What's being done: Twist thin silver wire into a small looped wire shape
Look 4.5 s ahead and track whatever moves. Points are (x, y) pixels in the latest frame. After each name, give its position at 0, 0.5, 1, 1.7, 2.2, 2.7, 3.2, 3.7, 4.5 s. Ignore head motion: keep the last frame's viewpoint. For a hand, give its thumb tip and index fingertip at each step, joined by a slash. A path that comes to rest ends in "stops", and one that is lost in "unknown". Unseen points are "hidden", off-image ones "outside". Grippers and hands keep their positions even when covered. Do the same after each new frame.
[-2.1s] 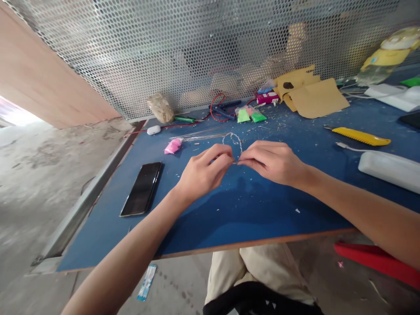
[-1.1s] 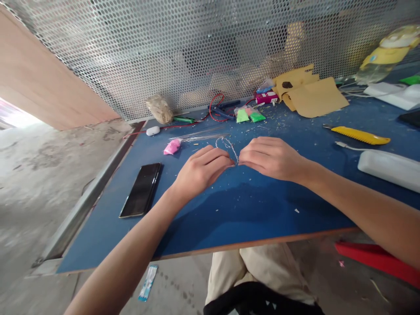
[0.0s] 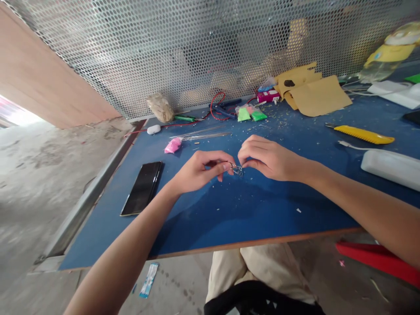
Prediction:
thin twisted silver wire: (237, 169) (228, 175) (228, 179) (225, 173) (227, 157) (224, 154) (246, 173) (250, 181) (245, 155)
left hand: (232, 168)/(236, 170) (223, 160)/(226, 165) (221, 152)/(224, 156) (218, 149)/(221, 153) (208, 143)/(210, 144) (205, 143)/(207, 145) (233, 168)/(236, 167) (232, 176)/(244, 174) (229, 173)/(240, 171)
right hand: (245, 164)/(244, 168) (250, 154)/(249, 159) (247, 153)/(248, 155) (260, 126)/(262, 129) (264, 123)/(264, 125) (253, 150)/(253, 152) (246, 168)/(235, 160) (245, 173)/(246, 173) (251, 165)/(254, 170)

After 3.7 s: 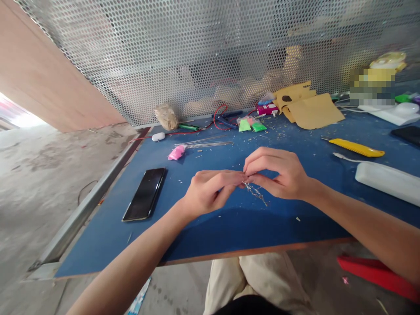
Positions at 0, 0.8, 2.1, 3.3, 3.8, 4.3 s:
thin twisted silver wire: (252, 188) (247, 164) (233, 144) (239, 154) (247, 164) (240, 180)
left hand: (236, 183)/(248, 181) (232, 180)/(243, 179) (231, 169)/(236, 168) (220, 166)/(227, 168) (238, 183)/(239, 160) (241, 185)/(247, 164)
right hand: (248, 180)/(249, 180) (253, 174)/(256, 178) (259, 139)/(257, 148) (245, 152)/(248, 160) (246, 160)/(247, 167) (241, 178)/(245, 182)

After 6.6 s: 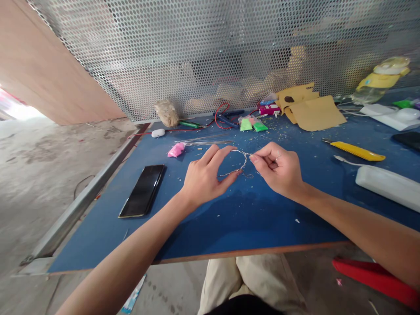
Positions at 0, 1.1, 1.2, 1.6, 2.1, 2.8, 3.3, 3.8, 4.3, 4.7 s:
thin twisted silver wire: (243, 162) (243, 167) (240, 166) (236, 173) (237, 150) (237, 158) (240, 150) (240, 153) (240, 158) (239, 151)
left hand: (239, 171)/(234, 150) (241, 177)/(236, 156) (240, 176)/(236, 157) (234, 179)/(237, 170) (228, 159)/(225, 159) (236, 168)/(235, 176) (236, 164)/(234, 164) (233, 166)/(236, 167) (234, 162)/(235, 160) (225, 153)/(230, 157)
right hand: (252, 160)/(257, 164) (247, 160)/(242, 164) (248, 156)/(244, 159) (245, 171)/(238, 166) (252, 163)/(248, 163) (251, 167)/(246, 166) (247, 166)/(247, 163) (258, 154)/(248, 139) (248, 165)/(244, 167) (253, 154)/(249, 155)

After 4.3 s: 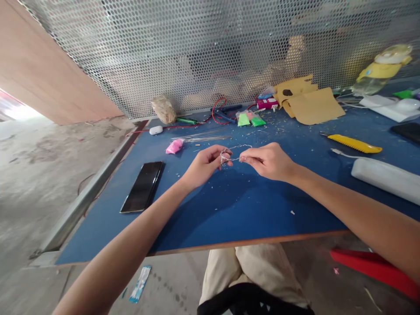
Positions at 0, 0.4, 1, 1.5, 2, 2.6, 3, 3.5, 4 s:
thin twisted silver wire: (236, 153) (235, 146) (236, 145) (232, 148) (237, 157) (237, 164) (239, 158) (241, 164) (242, 165)
left hand: (230, 157)/(232, 155) (220, 148)/(226, 152) (226, 157)/(227, 154) (231, 158)/(231, 152) (231, 163)/(231, 159) (234, 169)/(235, 164) (236, 170)/(235, 167) (233, 178)/(231, 172) (233, 163)/(237, 161)
right hand: (243, 159)/(240, 161) (248, 149)/(245, 150) (249, 146)/(247, 146) (246, 151)/(243, 150) (245, 166)/(252, 167) (242, 185)/(247, 177) (244, 173)/(237, 149) (248, 176)/(237, 154) (251, 179)/(236, 153)

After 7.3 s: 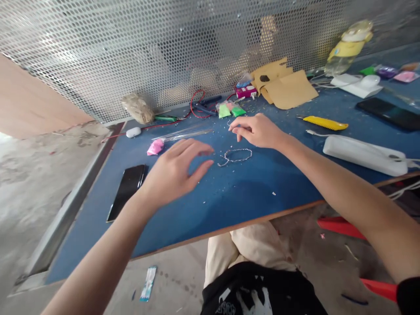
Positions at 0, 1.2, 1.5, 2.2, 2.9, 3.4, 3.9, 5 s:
thin twisted silver wire: (237, 156) (212, 142) (210, 141) (207, 147) (210, 144) (213, 147) (206, 149) (213, 157)
left hand: (216, 162)/(217, 148) (210, 154)/(210, 149) (209, 154)/(208, 144) (205, 157)/(207, 147) (213, 156)/(215, 139) (211, 149)/(220, 143) (205, 147)/(212, 143) (211, 149)/(218, 151)
right hand: (235, 131)/(230, 132) (230, 132)/(227, 133) (221, 142)/(220, 147) (217, 147)/(214, 154) (216, 145)/(224, 155) (218, 148)/(225, 158) (220, 152)/(212, 157) (220, 149)/(217, 144)

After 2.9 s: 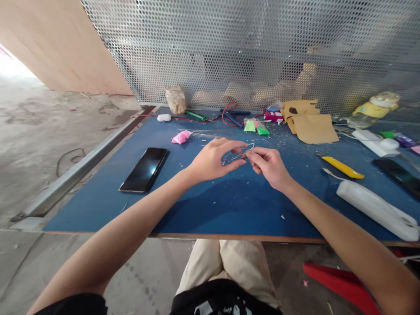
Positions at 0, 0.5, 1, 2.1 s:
thin twisted silver wire: (246, 151) (247, 153) (240, 153) (243, 163)
left hand: (243, 161)/(248, 148) (242, 155)/(251, 152) (236, 151)/(243, 150) (241, 155)/(245, 158)
right hand: (248, 153)/(250, 164) (248, 155)/(250, 167) (250, 160)/(238, 162) (248, 157)/(248, 152)

